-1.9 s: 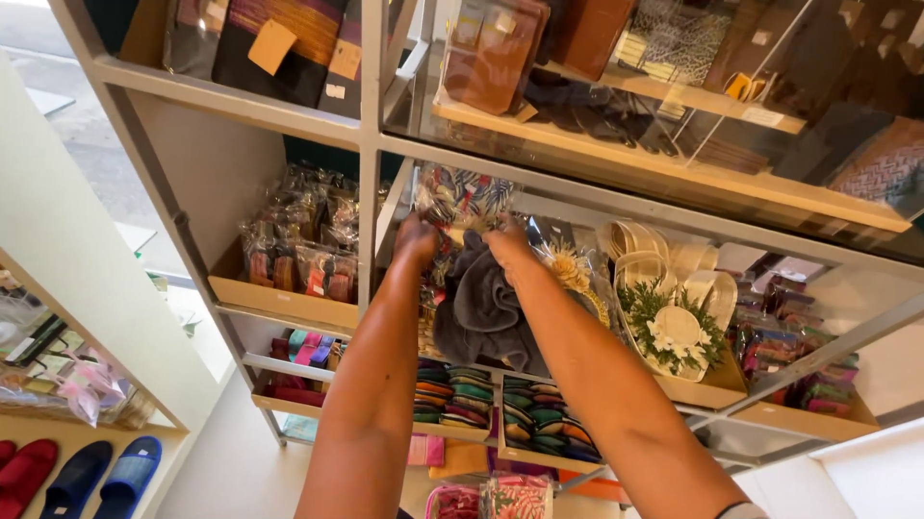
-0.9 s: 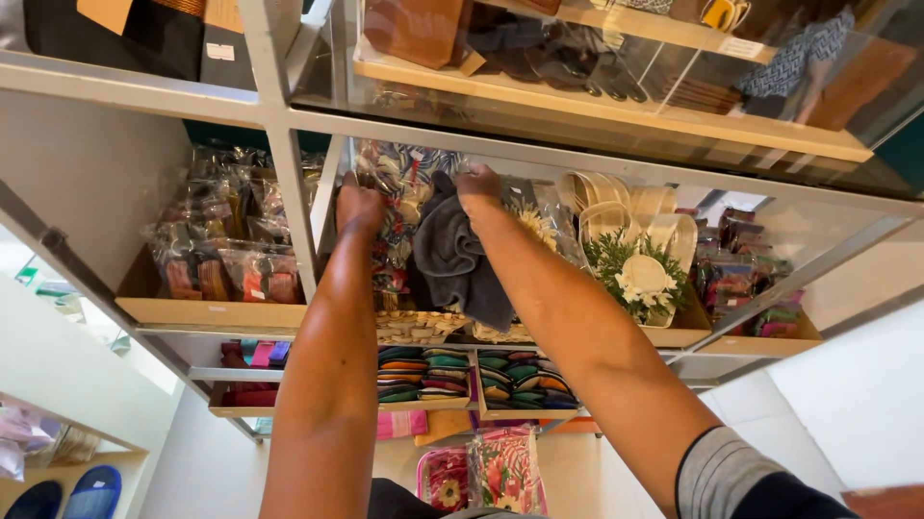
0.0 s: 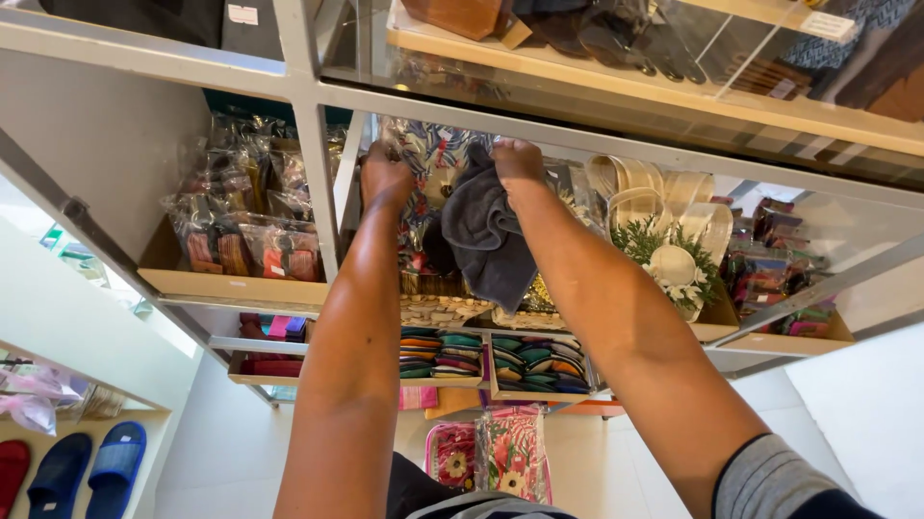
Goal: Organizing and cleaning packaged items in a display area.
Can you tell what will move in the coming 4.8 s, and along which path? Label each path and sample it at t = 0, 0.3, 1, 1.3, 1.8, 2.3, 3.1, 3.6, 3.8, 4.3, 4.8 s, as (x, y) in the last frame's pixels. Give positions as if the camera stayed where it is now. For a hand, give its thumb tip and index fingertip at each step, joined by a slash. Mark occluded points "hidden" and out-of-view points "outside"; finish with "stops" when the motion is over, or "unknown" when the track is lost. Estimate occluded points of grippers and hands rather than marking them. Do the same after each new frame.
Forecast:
dark gray cleaning cloth: (487, 231) (485, 230) (491, 222) (498, 229) (510, 239) (517, 248) (704, 359) (919, 486) (921, 486) (790, 508) (702, 503)
blue floral pouch in clear plastic: (430, 176) (432, 173) (427, 180) (428, 181) (442, 195) (449, 215) (585, 322) (830, 296) (856, 342) (727, 399) (663, 439)
left hand: (397, 170)/(386, 143) (404, 164)/(386, 155) (398, 169)/(392, 164) (396, 171)/(390, 166) (406, 230)/(406, 222) (409, 248)/(407, 237) (477, 297)/(498, 275) (923, 307)/(868, 325) (897, 354)/(864, 353) (714, 386)/(699, 394) (633, 436)/(603, 428)
right hand: (492, 150)/(491, 149) (487, 152)/(491, 145) (483, 148)/(478, 153) (497, 156)/(493, 151) (501, 189)/(497, 175) (501, 200)/(495, 186) (671, 323)/(684, 260) outside/(895, 366) outside/(905, 390) (783, 444)/(773, 449) (703, 464)/(701, 462)

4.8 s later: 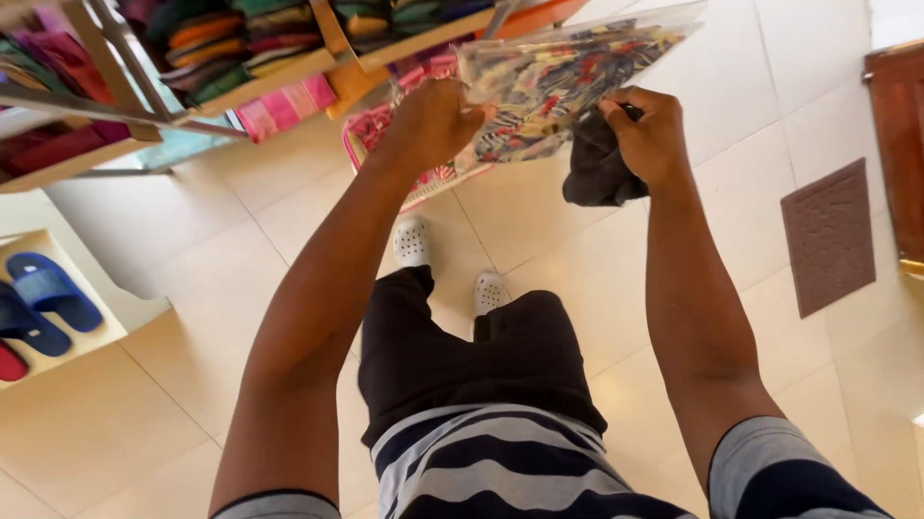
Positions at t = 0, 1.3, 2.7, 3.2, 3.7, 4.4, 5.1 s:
dark gray cleaning cloth: (599, 161) (526, 137) (501, 158) (511, 231) (507, 257) hidden hidden
blue floral pouch in clear plastic: (546, 94) (472, 119) (452, 127) (448, 53) stops
left hand: (493, 112)/(453, 115) (450, 122)/(450, 127) (420, 138)/(418, 137) (438, 185)/(441, 188) (473, 232)/(472, 210) unknown
right hand: (602, 108)/(602, 104) (515, 92)/(513, 91) (495, 120)/(506, 104) (476, 189)/(472, 190) (492, 268)/(495, 180) unknown

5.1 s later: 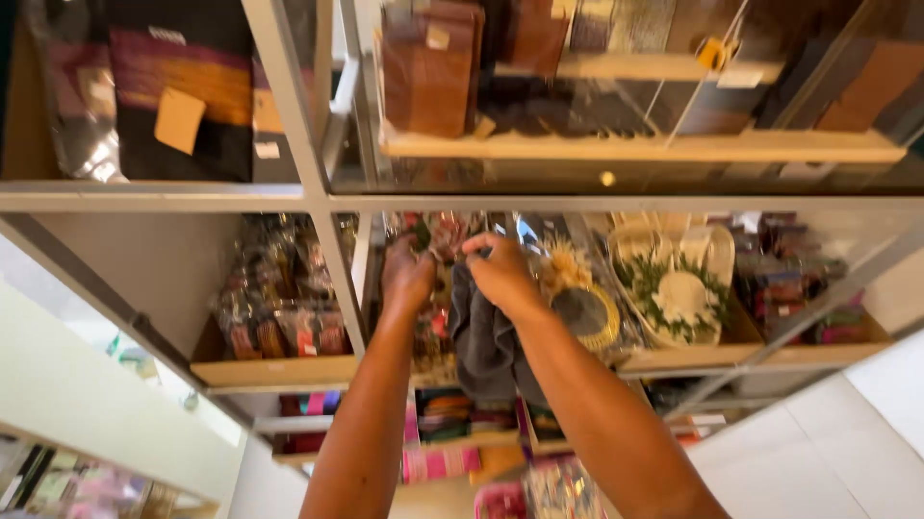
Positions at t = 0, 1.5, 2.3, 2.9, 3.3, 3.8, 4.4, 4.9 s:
dark gray cleaning cloth: (487, 334) (488, 273) (486, 263) (485, 272) (494, 292) (544, 384) outside outside
red floral pouch bundle in clear plastic: (442, 259) (441, 210) (440, 210) (442, 218) (452, 228) (492, 326) (716, 424) outside
left hand: (428, 254)/(414, 238) (409, 233)/(398, 218) (405, 228)/(377, 211) (401, 228)/(385, 214) (406, 243)/(400, 237) (386, 353)/(397, 327) (595, 468)/(617, 449) outside
right hand: (471, 260)/(469, 252) (484, 194)/(495, 180) (485, 185)/(481, 192) (476, 212)/(477, 209) (500, 239)/(501, 232) (555, 315)/(552, 301) outside outside

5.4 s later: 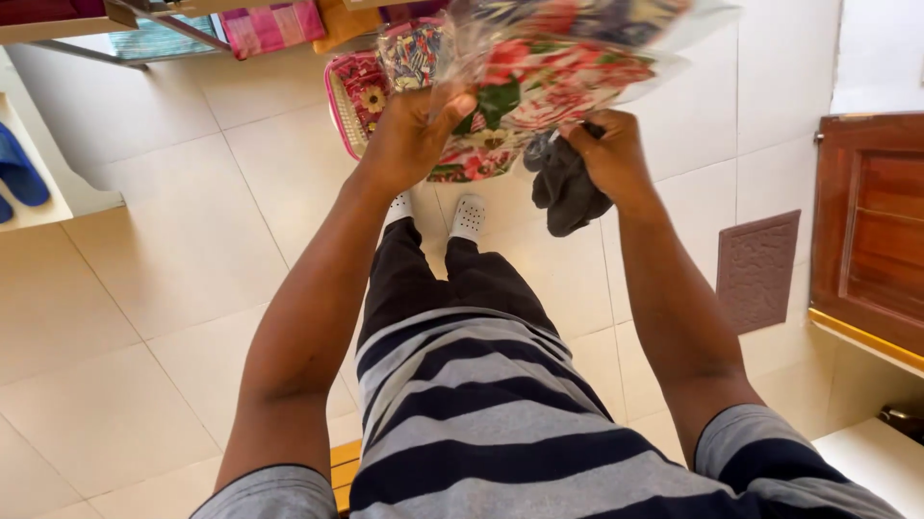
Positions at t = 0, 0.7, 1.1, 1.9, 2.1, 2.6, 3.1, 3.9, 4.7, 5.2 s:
dark gray cleaning cloth: (567, 185) (522, 160) (495, 112) (490, 114) (493, 116) (486, 142) (498, 153) (469, 186) (262, 225) (206, 57)
red floral pouch bundle in clear plastic: (534, 84) (457, 24) (453, 58) (452, 52) (452, 54) (456, 61) outside stops
left hand: (468, 103)/(478, 95) (461, 125)/(456, 131) (428, 79)/(427, 79) (421, 84)/(421, 85) (424, 86)/(423, 87) (425, 80)/(425, 81) (421, 117)/(413, 119) (404, 179)/(391, 146) (192, 153)/(208, 158) outside
right hand: (565, 130)/(566, 138) (514, 126)/(513, 125) (490, 78)/(488, 75) (486, 78)/(487, 78) (492, 84)/(499, 80) (480, 130)/(472, 106) (489, 143)/(488, 139) (533, 146)/(537, 144) (296, 235)/(289, 202) outside

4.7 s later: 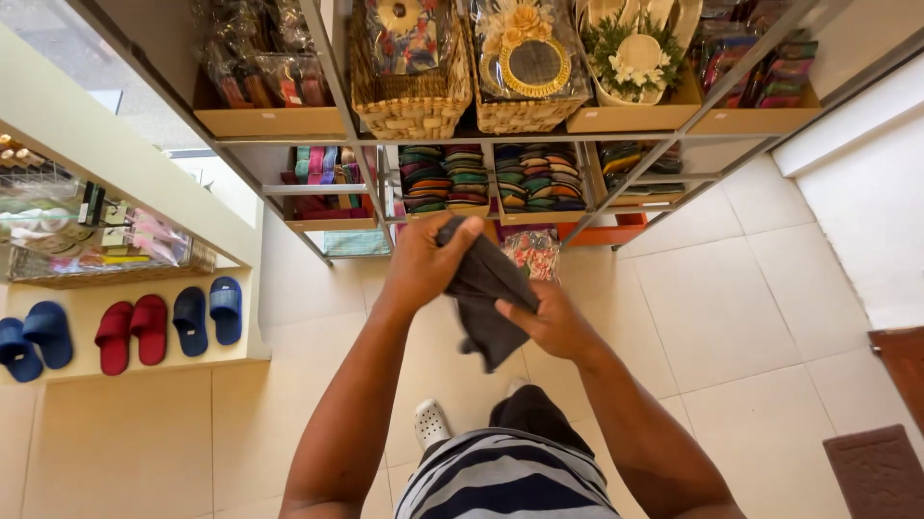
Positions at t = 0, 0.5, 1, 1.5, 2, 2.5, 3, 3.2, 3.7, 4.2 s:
dark gray cleaning cloth: (487, 293) (492, 186) (465, 160) (436, 142) (406, 65) (412, 56) (415, 77) (416, 61) (421, 42) (416, 40)
blue floral pouch in clear plastic: (404, 32) (404, 32) (404, 32) (404, 32) (404, 32) outside outside outside outside outside
left hand: (484, 223)/(476, 238) (433, 126)/(443, 135) (383, 68)/(374, 56) (372, 75)/(376, 72) outside outside outside outside outside outside
right hand: (502, 308)/(496, 290) (503, 108)/(500, 115) (427, 95)/(434, 53) (421, 85)/(424, 67) outside outside outside outside outside outside

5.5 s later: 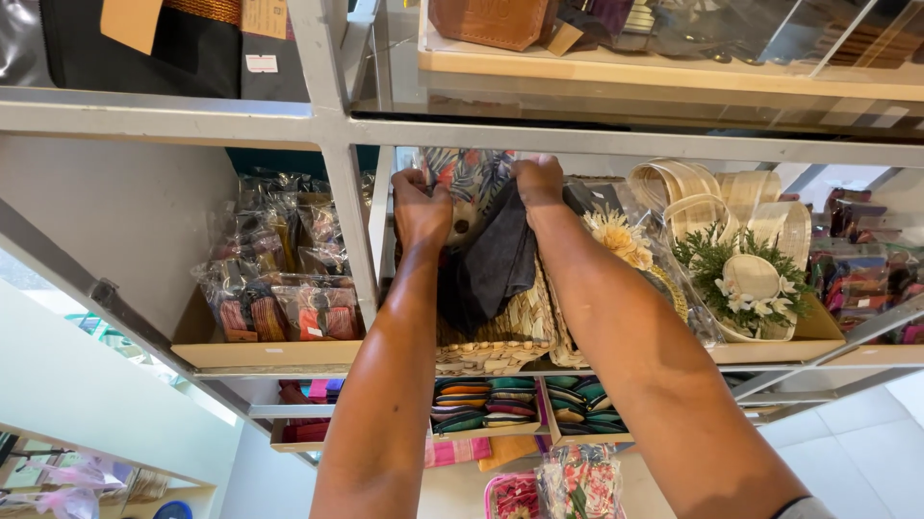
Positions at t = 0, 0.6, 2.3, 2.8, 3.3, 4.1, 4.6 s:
dark gray cleaning cloth: (488, 267) (487, 273) outside outside outside outside outside
blue floral pouch in clear plastic: (465, 195) (463, 202) outside outside outside (638, 477) (643, 454)
left hand: (443, 185)/(418, 173) (458, 220)/(450, 219) outside outside outside (610, 465)/(601, 457) (604, 442)/(590, 444)
right hand: (515, 164)/(521, 164) (514, 176)/(513, 179) outside outside outside outside (664, 492)/(666, 491)

